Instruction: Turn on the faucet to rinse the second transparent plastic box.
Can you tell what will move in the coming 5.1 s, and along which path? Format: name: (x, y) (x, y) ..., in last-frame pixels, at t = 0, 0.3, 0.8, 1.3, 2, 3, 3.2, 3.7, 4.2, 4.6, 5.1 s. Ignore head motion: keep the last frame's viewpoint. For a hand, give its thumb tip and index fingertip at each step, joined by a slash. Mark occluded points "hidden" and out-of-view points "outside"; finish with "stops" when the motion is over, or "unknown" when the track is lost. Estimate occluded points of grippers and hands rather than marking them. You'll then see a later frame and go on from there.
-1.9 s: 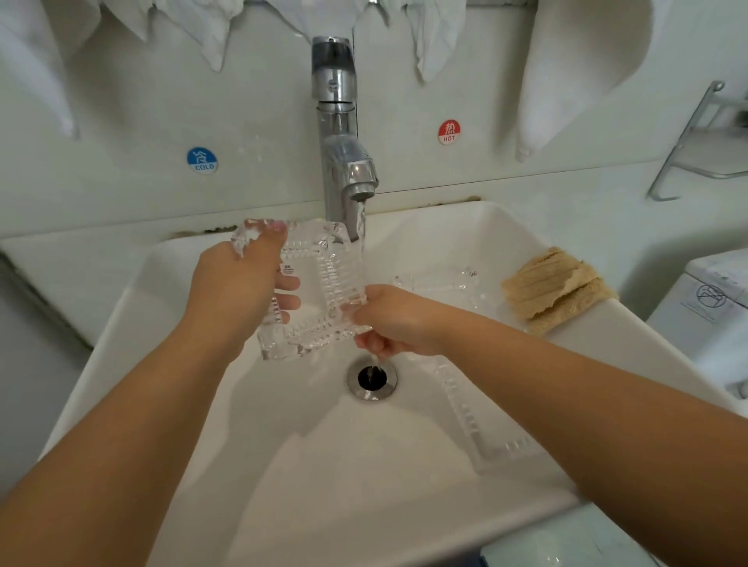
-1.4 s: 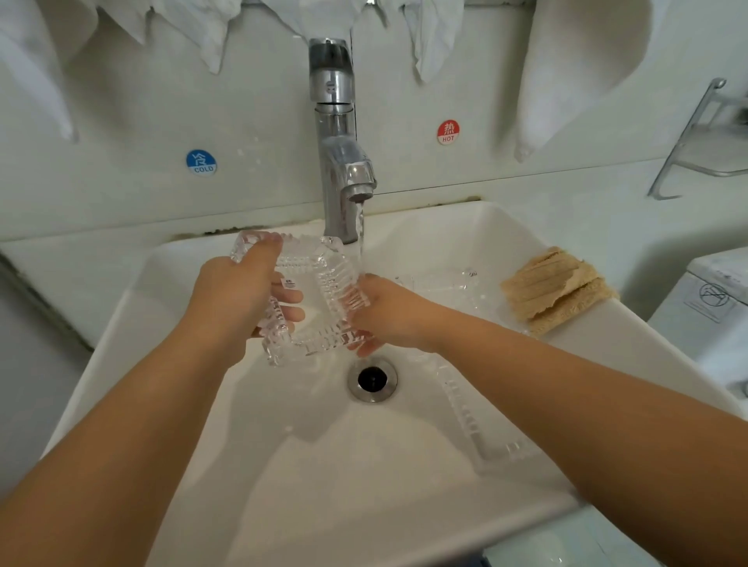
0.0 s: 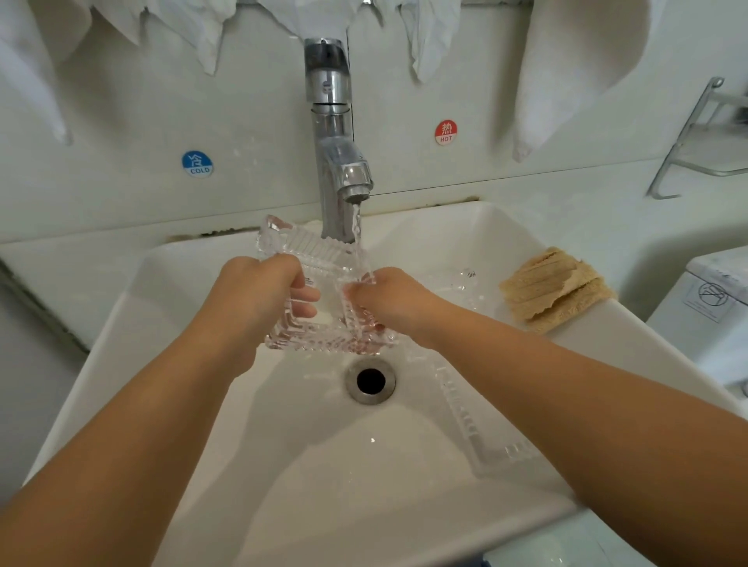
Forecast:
clear ribbed square plastic box: (320, 289) (324, 295) (301, 289) (312, 270) (317, 294) (307, 311) (308, 318) (304, 317) (299, 333) (310, 289) (304, 294)
left hand: (294, 278)/(307, 285) (299, 279)/(307, 282) (268, 272)/(284, 276) (296, 257)/(301, 244) (287, 273)/(300, 269) (280, 291)/(299, 290) (285, 294)/(301, 297) (287, 293)/(300, 295) (285, 303)/(302, 306) (275, 224)/(318, 268) (277, 268)/(293, 278)
right hand: (347, 287)/(363, 308) (356, 284)/(351, 311) (331, 338)/(309, 319) (354, 321)/(340, 307) (354, 296)/(357, 262) (347, 285)/(366, 300) (356, 313)/(349, 307) (354, 312)/(345, 303) (356, 326)/(352, 323) (343, 273)/(359, 310) (336, 315)/(340, 290)

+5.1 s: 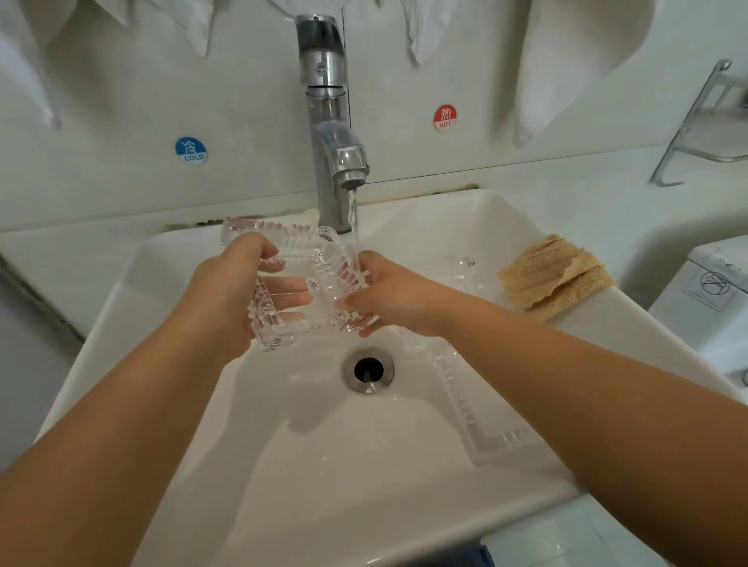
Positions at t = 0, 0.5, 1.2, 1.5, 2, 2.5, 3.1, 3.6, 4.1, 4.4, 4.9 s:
clear ribbed square plastic box: (300, 283) (297, 288) (306, 294) (330, 302) (327, 304) (303, 297) (323, 299) (318, 305) (304, 280) (308, 289) (313, 281)
left hand: (273, 256)/(289, 266) (272, 262)/(286, 275) (284, 272)/(297, 284) (310, 277)/(316, 290) (307, 282)/(313, 292) (280, 276)/(292, 288) (297, 279)/(308, 288) (300, 253)/(309, 285) (266, 253)/(271, 244) (263, 262)/(273, 256) (260, 260)/(277, 245)
right hand: (333, 304)/(338, 279) (333, 322)/(328, 299) (341, 291)/(341, 288) (351, 262)/(370, 292) (348, 268)/(363, 297) (338, 332)/(332, 299) (342, 272)/(361, 307) (347, 284)/(353, 289) (355, 302)/(347, 304) (356, 306)/(358, 310) (359, 303)/(360, 304)

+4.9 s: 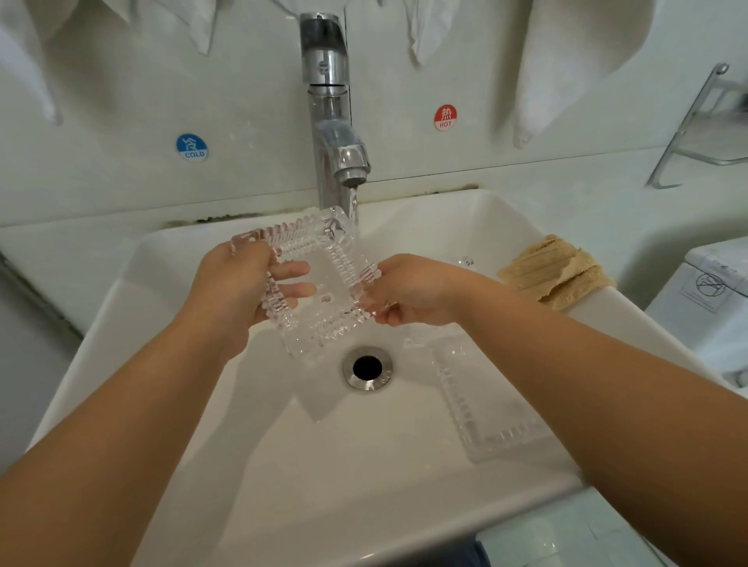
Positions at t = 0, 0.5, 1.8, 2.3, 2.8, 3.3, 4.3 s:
clear ribbed square plastic box: (313, 278) (321, 279) (344, 275) (357, 300) (342, 307) (348, 309) (381, 262)
left hand: (260, 257)/(277, 243) (278, 275)/(290, 252) (334, 351)/(344, 314) (342, 274)/(339, 289) (309, 238)/(309, 275) (314, 240)/(313, 279) (382, 264)/(330, 248)
right hand: (358, 301)/(360, 302) (363, 293)/(378, 298) (377, 256)/(369, 277) (347, 262)/(374, 280) (316, 287)/(366, 292) (320, 274)/(379, 281) (402, 182)/(414, 244)

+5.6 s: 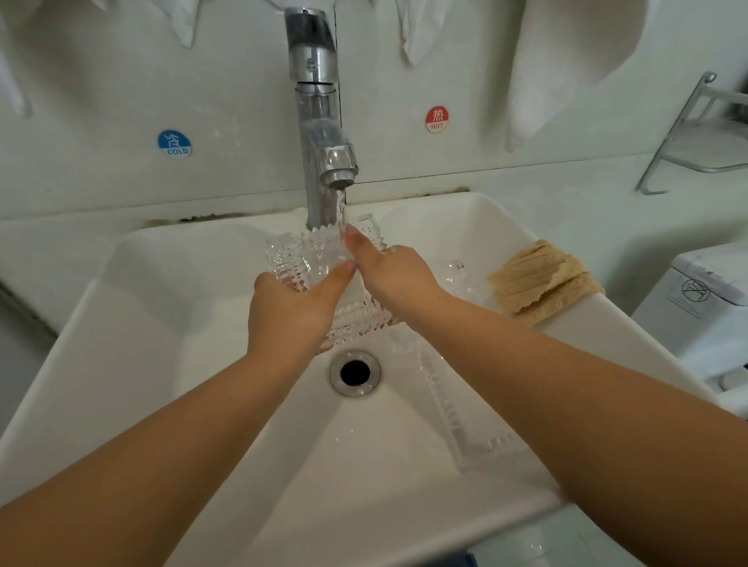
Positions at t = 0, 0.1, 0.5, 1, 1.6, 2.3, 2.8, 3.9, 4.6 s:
clear ribbed square plastic box: (332, 281) (331, 284) (319, 292) (299, 286) (313, 288) (309, 278) (325, 284) (306, 275) (343, 324)
left hand: (345, 252)/(296, 273) (344, 249)/(301, 279) (272, 225)/(282, 282) (259, 229)/(286, 284) (267, 229)/(291, 284) (261, 234)/(304, 280) (282, 231)/(312, 287) (255, 234)/(305, 276) (328, 250)/(322, 300)
right hand: (342, 220)/(364, 283) (344, 217)/(358, 274) (339, 227)/(347, 286) (326, 237)/(326, 268) (347, 226)/(332, 274) (341, 234)/(316, 253) (364, 226)/(336, 271) (341, 239)/(319, 256) (330, 265)/(343, 284)

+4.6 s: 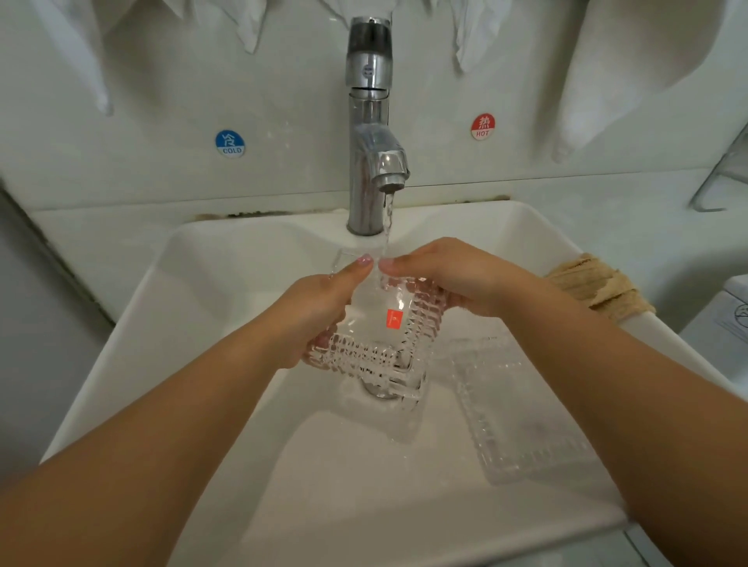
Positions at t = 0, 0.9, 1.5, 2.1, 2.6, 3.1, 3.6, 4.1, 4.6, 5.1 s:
clear ribbed square plastic box: (379, 325) (362, 291) (355, 291) (340, 278) (338, 272) (356, 284) (358, 284) (367, 303) (378, 269) (359, 295)
left hand: (370, 252)/(358, 300) (333, 227)/(326, 273) (330, 231)/(328, 282) (306, 226)/(324, 276) (302, 228)/(331, 274) (323, 231)/(325, 288) (323, 226)/(339, 277) (353, 238)/(341, 288) (341, 243)/(380, 276) (336, 238)/(337, 278)
right hand: (372, 267)/(381, 286) (372, 229)/(379, 268) (365, 235)/(368, 281) (375, 238)/(355, 260) (384, 243)/(359, 253) (400, 237)/(364, 262) (376, 226)/(374, 276) (361, 248)/(368, 258) (399, 216)/(401, 226) (378, 232)/(390, 278)

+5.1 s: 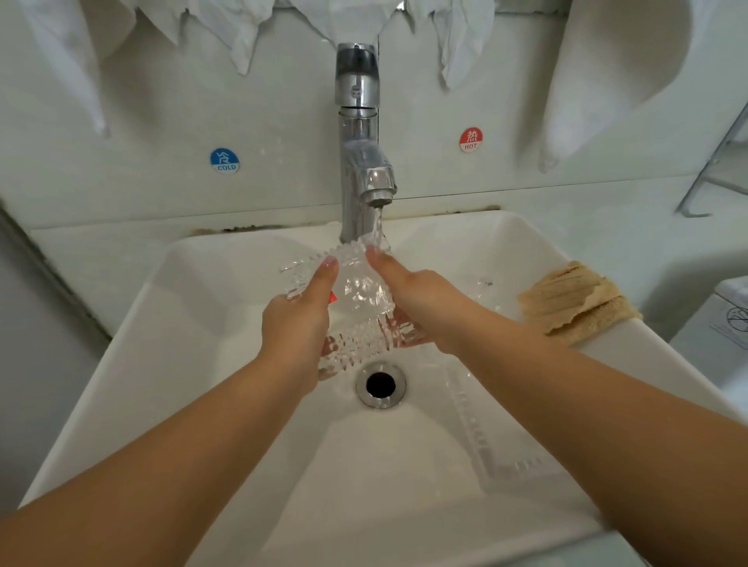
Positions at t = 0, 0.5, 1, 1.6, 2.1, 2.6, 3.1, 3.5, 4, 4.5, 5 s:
clear ribbed square plastic box: (353, 306) (343, 296) (340, 287) (353, 295) (354, 293) (371, 313) (368, 287) (340, 301) (322, 303) (343, 307) (351, 299)
left hand: (329, 251)/(331, 290) (316, 239)/(320, 284) (307, 241)/(326, 284) (313, 239)/(329, 290) (302, 235)/(324, 288) (349, 258)/(349, 306) (334, 257)/(361, 277) (302, 234)/(280, 273) (285, 228)/(267, 268) (299, 238)/(284, 272) (301, 237)/(313, 275)
right hand: (370, 245)/(384, 289) (352, 249)/(358, 278) (371, 240)/(351, 268) (390, 243)/(366, 275) (396, 242)/(382, 281) (366, 255)/(376, 264) (381, 241)/(388, 250) (347, 251)/(366, 294) (345, 257)/(346, 296) (374, 240)/(363, 296) (383, 247)/(381, 279)

